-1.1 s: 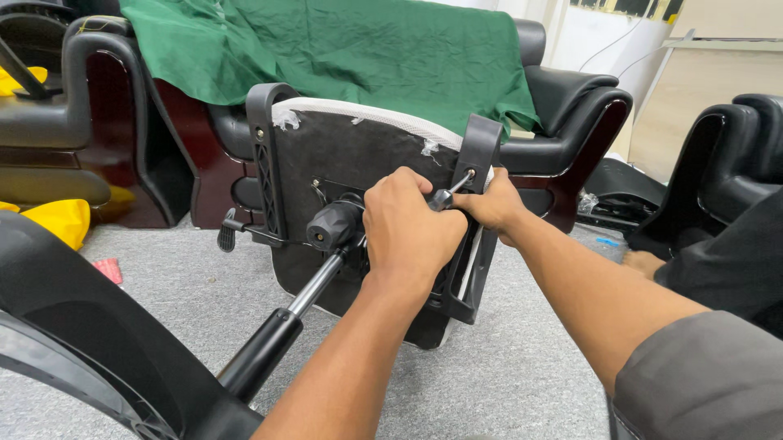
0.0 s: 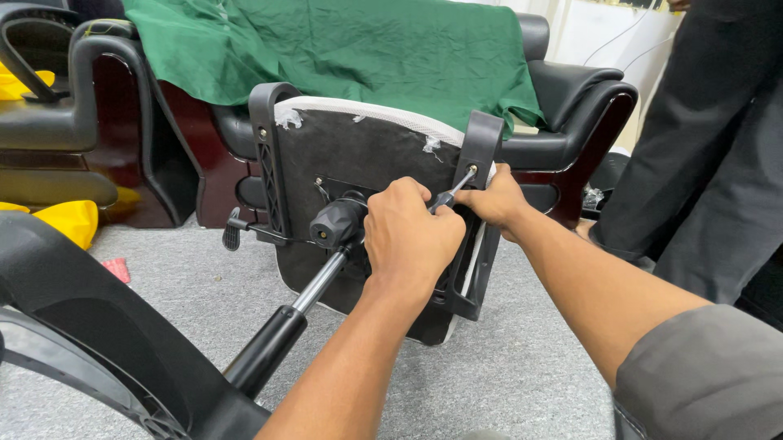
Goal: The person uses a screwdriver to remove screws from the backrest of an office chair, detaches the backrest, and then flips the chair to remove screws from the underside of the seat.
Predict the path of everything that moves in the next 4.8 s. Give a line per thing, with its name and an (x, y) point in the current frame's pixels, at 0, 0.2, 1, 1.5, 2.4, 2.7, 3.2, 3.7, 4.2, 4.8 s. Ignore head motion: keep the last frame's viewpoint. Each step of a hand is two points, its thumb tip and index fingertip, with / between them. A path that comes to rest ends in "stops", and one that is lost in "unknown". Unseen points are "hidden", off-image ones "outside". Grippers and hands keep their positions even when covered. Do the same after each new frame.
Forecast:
black-handled screwdriver: (445, 198) (446, 198) (449, 201) (450, 198) (463, 189) (460, 191) (461, 195) (465, 187) (452, 199) (467, 184)
left hand: (442, 210)/(425, 200) (442, 211)/(426, 199) (445, 215)/(432, 202) (448, 206)/(433, 212) (458, 202)/(446, 193) (456, 199)/(442, 190) (469, 212)/(440, 187) (461, 195)/(449, 187) (456, 211)/(454, 210) (456, 208)/(448, 199)

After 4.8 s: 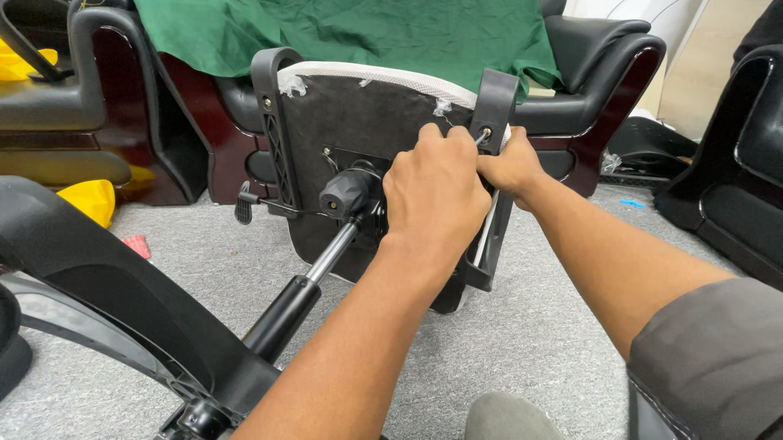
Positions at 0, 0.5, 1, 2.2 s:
black-handled screwdriver: (476, 144) (459, 163) (480, 142) hidden
left hand: (464, 171)/(456, 161) (448, 159)/(454, 172) (471, 179)/(459, 160) (472, 181)/(466, 160)

